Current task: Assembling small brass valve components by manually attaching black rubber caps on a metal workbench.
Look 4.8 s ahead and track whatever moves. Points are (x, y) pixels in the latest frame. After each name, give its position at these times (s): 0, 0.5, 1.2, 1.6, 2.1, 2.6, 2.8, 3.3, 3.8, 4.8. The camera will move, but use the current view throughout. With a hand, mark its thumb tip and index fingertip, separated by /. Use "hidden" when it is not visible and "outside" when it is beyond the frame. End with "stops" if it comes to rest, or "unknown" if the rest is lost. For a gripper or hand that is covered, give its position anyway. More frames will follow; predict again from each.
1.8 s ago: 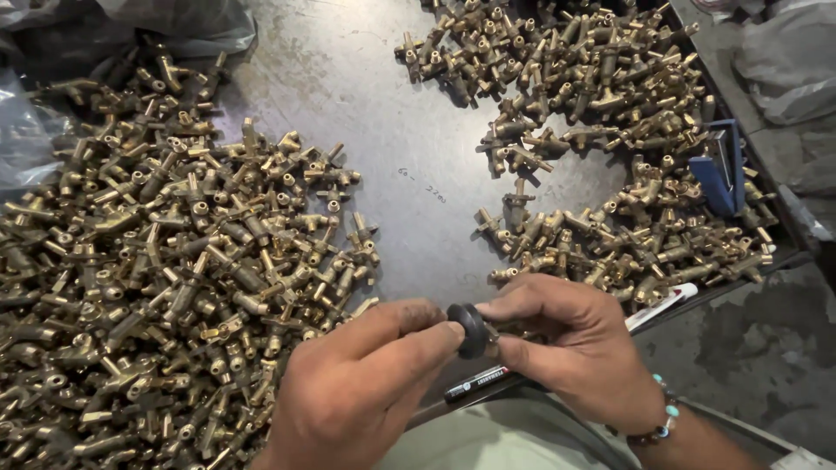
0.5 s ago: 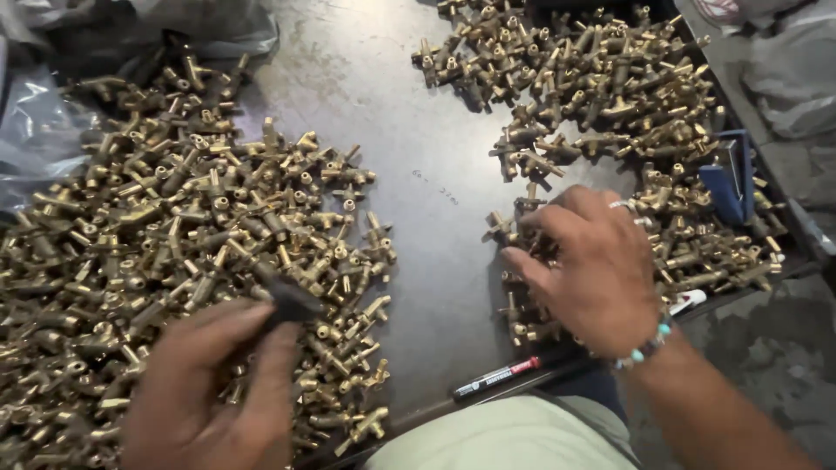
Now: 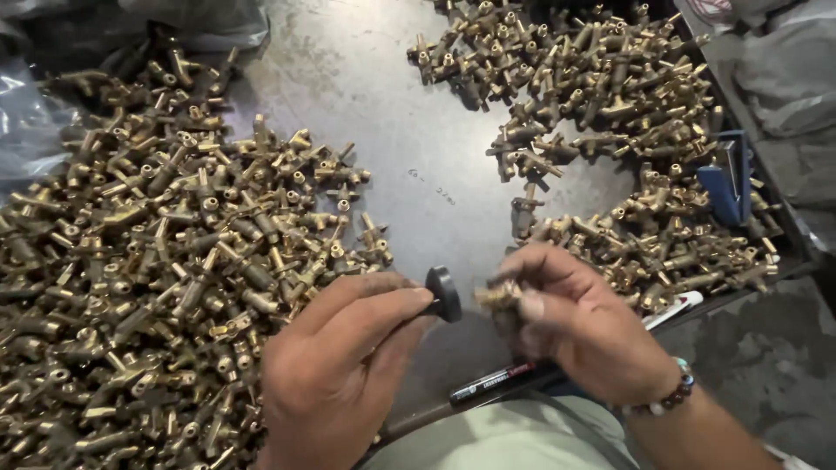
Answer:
black round knob cap: (443, 294) (464, 303) (468, 297) (443, 302) (219, 340) (404, 316) (434, 304) (452, 320) (463, 312) (473, 348)
small brass valve: (500, 298) (492, 298) (508, 285) (481, 273) (353, 226) hidden hidden hidden hidden hidden
small brass valve: (525, 211) (525, 211) (525, 211) (525, 211) (525, 211) (507, 207) (482, 286) (481, 312) (499, 302) hidden
left hand: (427, 318)/(417, 296) (442, 329)/(441, 302) (443, 315)/(439, 297) (425, 327)/(412, 313) (188, 353)/(198, 331) (383, 342)/(369, 316) (410, 325)/(404, 296) (424, 331)/(421, 304) (441, 343)/(432, 322) (455, 367)/(448, 347)
right hand: (522, 302)/(505, 276) (509, 289)/(486, 296) (491, 288)/(508, 291) (514, 270)/(485, 255) (437, 283)/(434, 206) (517, 225)/(530, 207) (513, 298)/(508, 273) (499, 317)/(498, 291) (497, 313)/(501, 286) (544, 241)/(527, 212)

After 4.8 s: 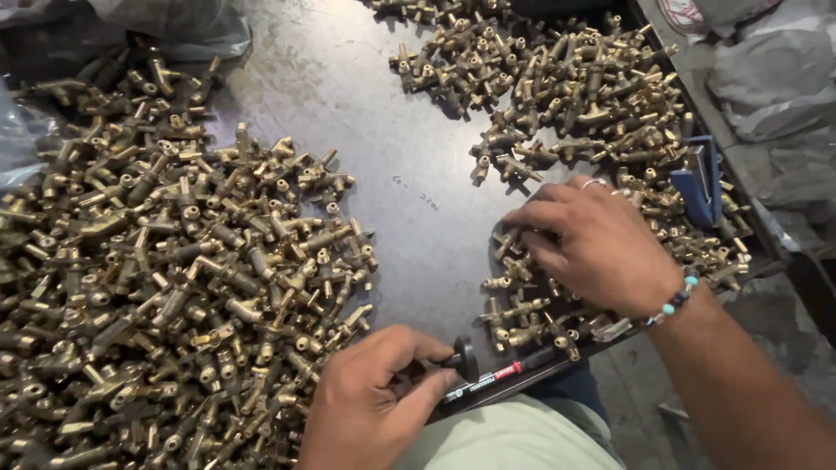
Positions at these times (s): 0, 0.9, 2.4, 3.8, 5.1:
black round knob cap: (462, 358) (452, 320) (369, 327) (436, 315) (418, 330)
small brass valve: (512, 238) (479, 312) hidden hidden hidden
small brass valve: hidden hidden (511, 265) (472, 308) (467, 246)
left hand: (445, 378)/(437, 358) (428, 337)/(428, 313) (353, 354)/(341, 327) (412, 338)/(411, 314) (402, 350)/(395, 334)
right hand: (530, 250)/(513, 222) (498, 320)/(486, 303) (519, 281)/(502, 249) (494, 303)/(476, 307) (507, 280)/(478, 239)

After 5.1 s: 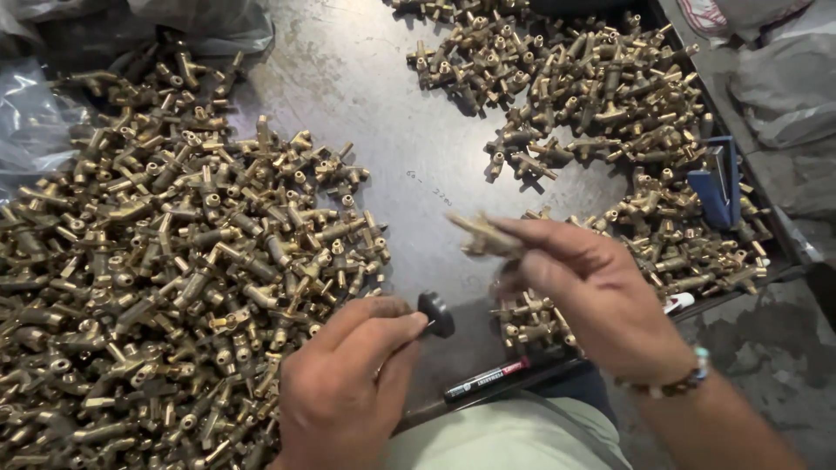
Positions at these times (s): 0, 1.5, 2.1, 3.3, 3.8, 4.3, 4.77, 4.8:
black round knob cap: (435, 315) (457, 328) (453, 304) (441, 315) (463, 311) (474, 319) (453, 314) (454, 314)
small brass valve: hidden (485, 325) (524, 265) hidden hidden hidden hidden hidden
small brass valve: hidden hidden hidden (500, 294) (493, 304) (497, 312) (488, 310) (488, 310)
left hand: (419, 335)/(413, 317) (435, 329)/(441, 317) (435, 335)/(440, 315) (421, 340)/(417, 315) (440, 334)/(440, 309) (448, 334)/(449, 311) (430, 320)/(432, 306) (430, 320)/(432, 306)
right hand: (526, 269)/(497, 229) (504, 340)/(503, 323) (551, 266)/(534, 253) (517, 301)/(510, 284) (517, 292)/(497, 315) (509, 300)/(499, 330) (494, 325)/(476, 303) (495, 323)/(477, 304)

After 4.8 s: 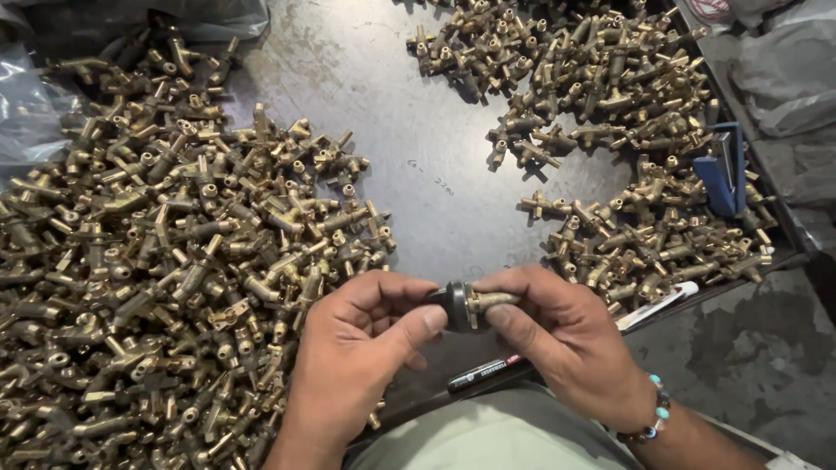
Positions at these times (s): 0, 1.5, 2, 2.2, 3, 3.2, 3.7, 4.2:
black round knob cap: (455, 307) (465, 318) (477, 307) (482, 318) (456, 303) (454, 308) (467, 316) (461, 298)
small brass valve: hidden (534, 268) (506, 305) (515, 312) (506, 267) (298, 273) hidden hidden
small brass valve: (543, 206) (543, 206) (543, 206) (543, 206) (543, 206) (543, 206) (540, 210) (521, 251)
left hand: (430, 314)/(432, 299) (439, 343)/(440, 317) (448, 331)/(451, 304) (458, 332)/(456, 310) (445, 324)/(443, 309) (418, 355)/(442, 320) (442, 337)/(448, 317) (439, 324)/(442, 298)
right hand: (496, 316)/(478, 297) (551, 283)/(547, 261) (526, 303)/(505, 311) (518, 322)/(502, 307) (534, 258)/(522, 284) (452, 330)/(443, 231) (546, 216)/(562, 204) (551, 254)/(535, 236)

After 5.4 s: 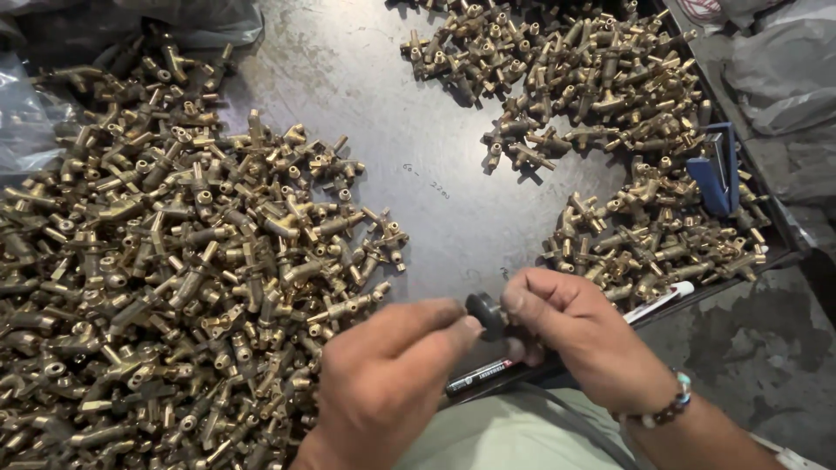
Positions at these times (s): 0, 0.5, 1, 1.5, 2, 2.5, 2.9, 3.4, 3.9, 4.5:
black round knob cap: (483, 316) (463, 320) (466, 331) (470, 346) (478, 367) (470, 350) (420, 340) (426, 359) (443, 355) (459, 335)
small brass valve: (509, 315) (333, 229) hidden hidden hidden hidden hidden hidden hidden hidden
small brass valve: (530, 319) (530, 319) (531, 330) (518, 323) (503, 340) (507, 351) (466, 304) hidden hidden hidden
small brass valve: hidden hidden hidden hidden hidden hidden hidden hidden (521, 264) (494, 319)
left hand: (456, 329)/(459, 312) (435, 370)/(449, 323) (447, 354)/(450, 334) (446, 370)/(446, 348) (452, 389)/(450, 369) (451, 377)/(448, 346) (407, 373)/(406, 356) (410, 384)/(406, 365) (422, 383)/(420, 359) (438, 352)/(432, 328)
right hand: (515, 294)/(510, 327) (468, 337)/(448, 268) (525, 367)/(515, 347) (535, 294)/(519, 282) (524, 316)/(505, 321) (512, 355)/(494, 335) (488, 296)/(471, 310) (578, 228)/(554, 196) (523, 292)/(529, 259) (513, 331)/(505, 309)

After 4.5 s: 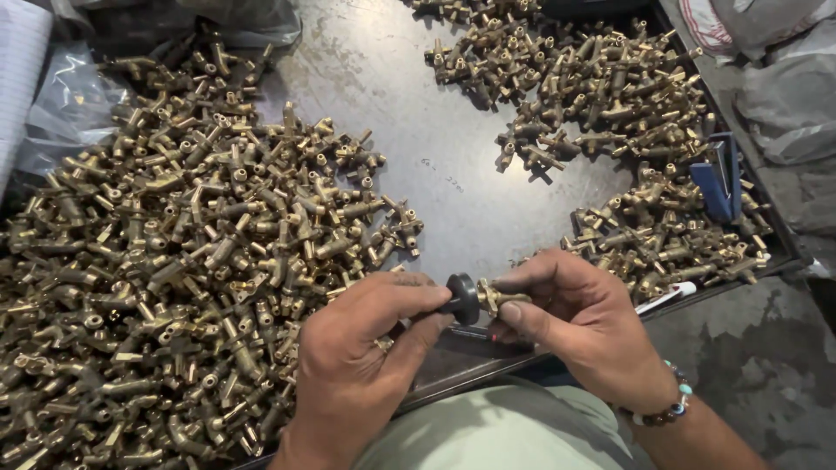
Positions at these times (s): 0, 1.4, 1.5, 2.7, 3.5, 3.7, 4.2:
black round knob cap: (461, 299) (464, 321) (457, 318) (463, 315) (351, 290) (383, 291) (461, 303)
small brass valve: (496, 299) (491, 319) (488, 319) (494, 314) hidden hidden hidden
small brass valve: hidden hidden hidden hidden hidden (573, 255) (549, 259)
left hand: (441, 316)/(436, 290) (442, 338)/(438, 314) (438, 331)/(438, 312) (442, 335)/(441, 309) (345, 317)/(321, 298) (371, 314)/(354, 292) (442, 324)/(434, 300)
right hand: (514, 311)/(508, 290) (509, 330)/(512, 310) (504, 329)/(508, 313) (498, 319)/(491, 300) (576, 234)/(595, 225) (556, 266)/(578, 255) (559, 275)/(562, 251)

